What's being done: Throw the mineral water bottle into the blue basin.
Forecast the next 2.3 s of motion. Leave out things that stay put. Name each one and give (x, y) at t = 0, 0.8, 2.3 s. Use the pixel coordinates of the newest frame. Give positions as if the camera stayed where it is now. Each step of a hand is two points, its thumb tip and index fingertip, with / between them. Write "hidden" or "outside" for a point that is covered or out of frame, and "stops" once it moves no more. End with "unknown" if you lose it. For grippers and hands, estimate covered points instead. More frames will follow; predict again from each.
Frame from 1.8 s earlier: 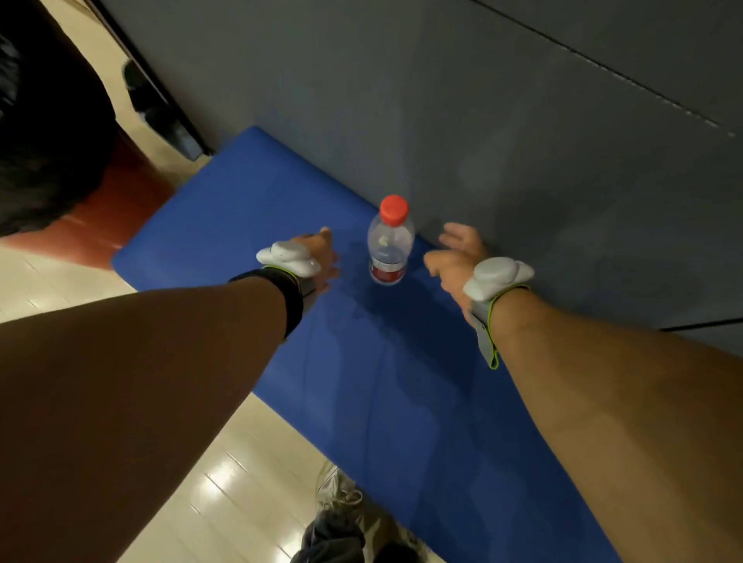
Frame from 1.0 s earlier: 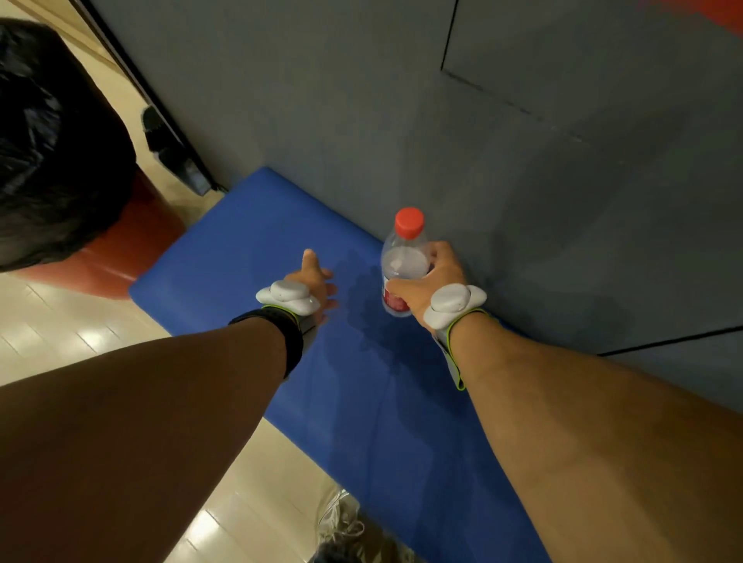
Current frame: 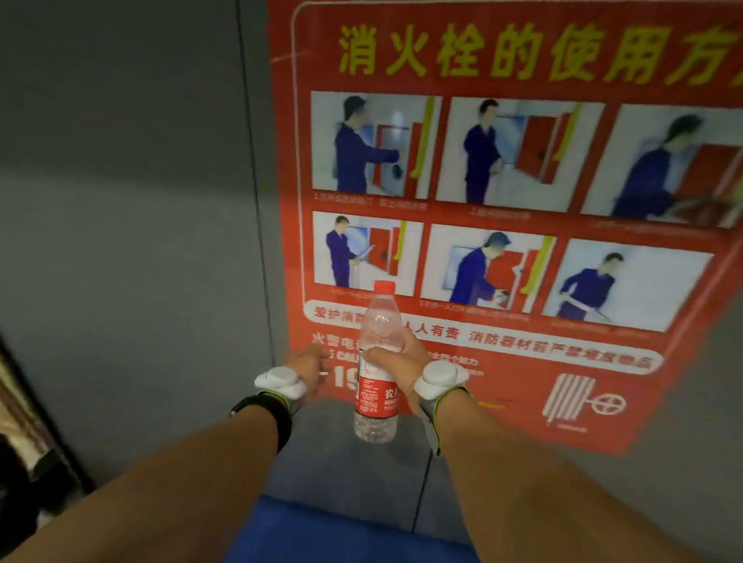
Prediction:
clear water bottle with red cap and red label: (378, 366) outside outside
left hand: (320, 344)/(337, 359) outside outside
right hand: (361, 353)/(368, 331) outside outside

